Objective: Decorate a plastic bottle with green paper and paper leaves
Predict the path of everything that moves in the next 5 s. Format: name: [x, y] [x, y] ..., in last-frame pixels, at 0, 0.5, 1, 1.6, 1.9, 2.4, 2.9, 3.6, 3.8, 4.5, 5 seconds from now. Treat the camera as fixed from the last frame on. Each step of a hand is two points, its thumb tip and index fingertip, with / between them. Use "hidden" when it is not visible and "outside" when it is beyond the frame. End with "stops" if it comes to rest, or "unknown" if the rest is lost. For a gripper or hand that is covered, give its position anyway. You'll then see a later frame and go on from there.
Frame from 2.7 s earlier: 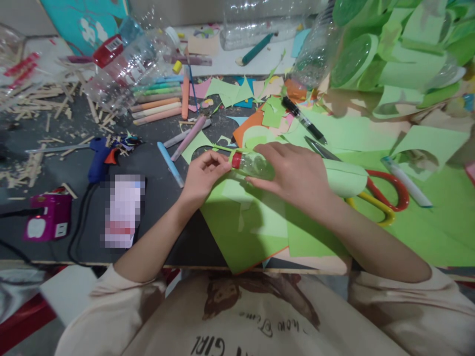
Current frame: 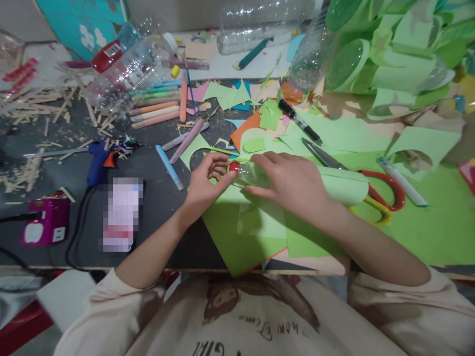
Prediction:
red-capped plastic bottle wrapped in green paper: [327, 182] [335, 188] [321, 169] [328, 163] [339, 152] [305, 165] [248, 93] [225, 71] stops
small green paper strip: [233, 161] [226, 170] [234, 171] [240, 180] [249, 191] [244, 201] [246, 199] [247, 190] stops
black pen: [300, 122] [300, 122] [300, 122] [300, 122] [300, 122] [300, 122] [300, 122] [299, 120] [298, 125] [309, 174] [295, 188]
left hand: [237, 172]/[228, 162] [227, 166]/[221, 160] [236, 170]/[220, 166] [232, 178]/[241, 179] [242, 190]/[254, 187] [247, 194]/[256, 190] [245, 191]/[254, 184] [250, 195]/[245, 170] [251, 196]/[245, 166] [248, 202]/[248, 171] [248, 204]/[248, 169]
right hand: [250, 185]/[254, 166] [251, 185]/[261, 152] [263, 168]/[284, 143] [271, 161]/[292, 140] [282, 148]/[305, 128] [254, 161]/[270, 142] [179, 101]/[179, 71] [303, 136]/[302, 123] [303, 135]/[302, 134] [279, 163]/[266, 175] [256, 180]/[250, 183]

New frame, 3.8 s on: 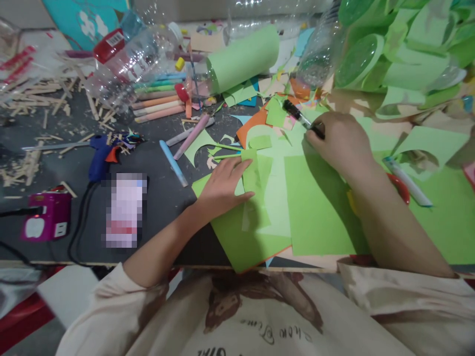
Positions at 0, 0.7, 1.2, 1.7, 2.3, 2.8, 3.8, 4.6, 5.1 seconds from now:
black pen: [306, 122] [320, 172] [304, 186] [294, 188] [294, 190] [295, 186] stops
right hand: [310, 132]/[308, 132] [288, 160]/[272, 172] [262, 177]/[255, 180] [258, 183]/[258, 187] [258, 184]/[259, 192] [258, 184]/[259, 190] stops

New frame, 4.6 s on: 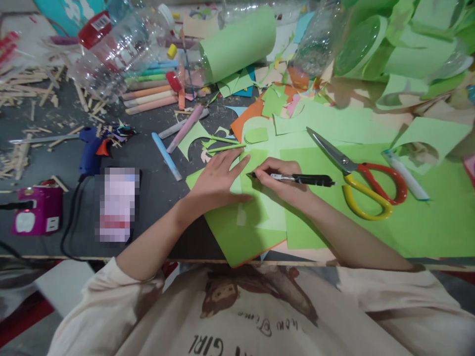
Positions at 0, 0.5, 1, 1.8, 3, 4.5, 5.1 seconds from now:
black pen: [292, 178] [290, 179] [293, 176] [294, 172] [302, 170] [298, 179] [309, 171]
right hand: [256, 173]/[258, 181] [255, 174]/[256, 182] [258, 180]/[260, 187] [259, 169]/[262, 177] [265, 170]/[273, 180] [264, 177]/[274, 188] [270, 166]/[274, 179]

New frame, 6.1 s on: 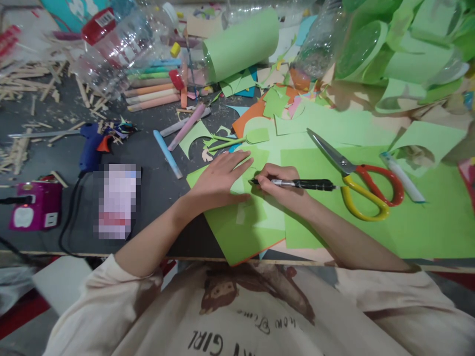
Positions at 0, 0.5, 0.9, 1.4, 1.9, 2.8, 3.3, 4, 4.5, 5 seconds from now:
left hand: [250, 197]/[253, 161] [250, 201]/[254, 160] [249, 196]/[248, 156] [250, 195]/[250, 157] [251, 195]/[250, 157] [251, 198]/[250, 159] [249, 195]/[249, 157] [242, 187]/[249, 158] [241, 185]/[249, 158] unknown

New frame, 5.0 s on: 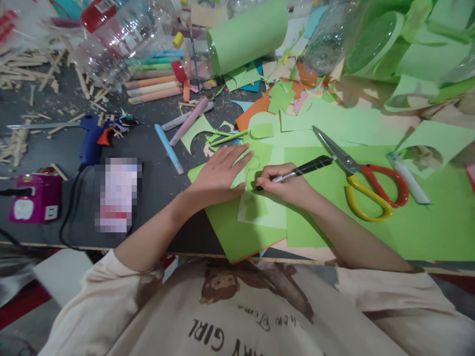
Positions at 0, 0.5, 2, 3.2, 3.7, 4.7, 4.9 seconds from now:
black pen: [292, 174] [299, 169] [309, 165] [308, 167] [306, 171] [308, 171] [310, 168]
right hand: [255, 182]/[266, 190] [260, 177]/[271, 187] [266, 163]/[280, 177] [268, 165]/[281, 177] [265, 164]/[275, 177] [264, 166]/[279, 180] [268, 165]/[279, 179]

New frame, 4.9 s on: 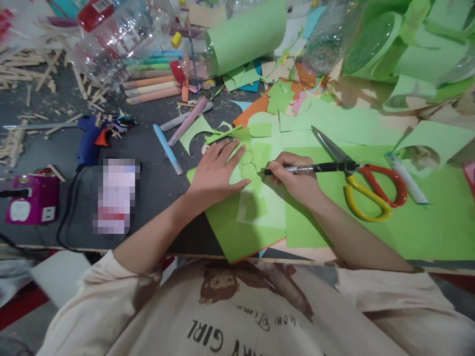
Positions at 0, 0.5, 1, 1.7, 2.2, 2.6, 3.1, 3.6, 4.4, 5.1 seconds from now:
small green paper strip: [252, 171] [252, 171] [252, 171] [252, 171] [257, 189] [256, 190] [255, 196] stops
black pen: [309, 168] [307, 173] [304, 176] [303, 177] [325, 158] [322, 159] [308, 166] [296, 160] stops
left hand: [247, 180]/[245, 149] [246, 180]/[244, 149] [246, 179]/[246, 149] [246, 179]/[243, 148] [254, 194]/[258, 171] [244, 188]/[261, 178] [243, 204]/[256, 188] stops
right hand: [267, 166]/[278, 179] [267, 171]/[282, 182] [264, 175]/[279, 186] [262, 177]/[277, 188] [282, 148]/[290, 163] [277, 146]/[284, 162] [261, 165]/[276, 178] [254, 168]/[271, 178] [253, 165]/[267, 175] [254, 160]/[267, 171]

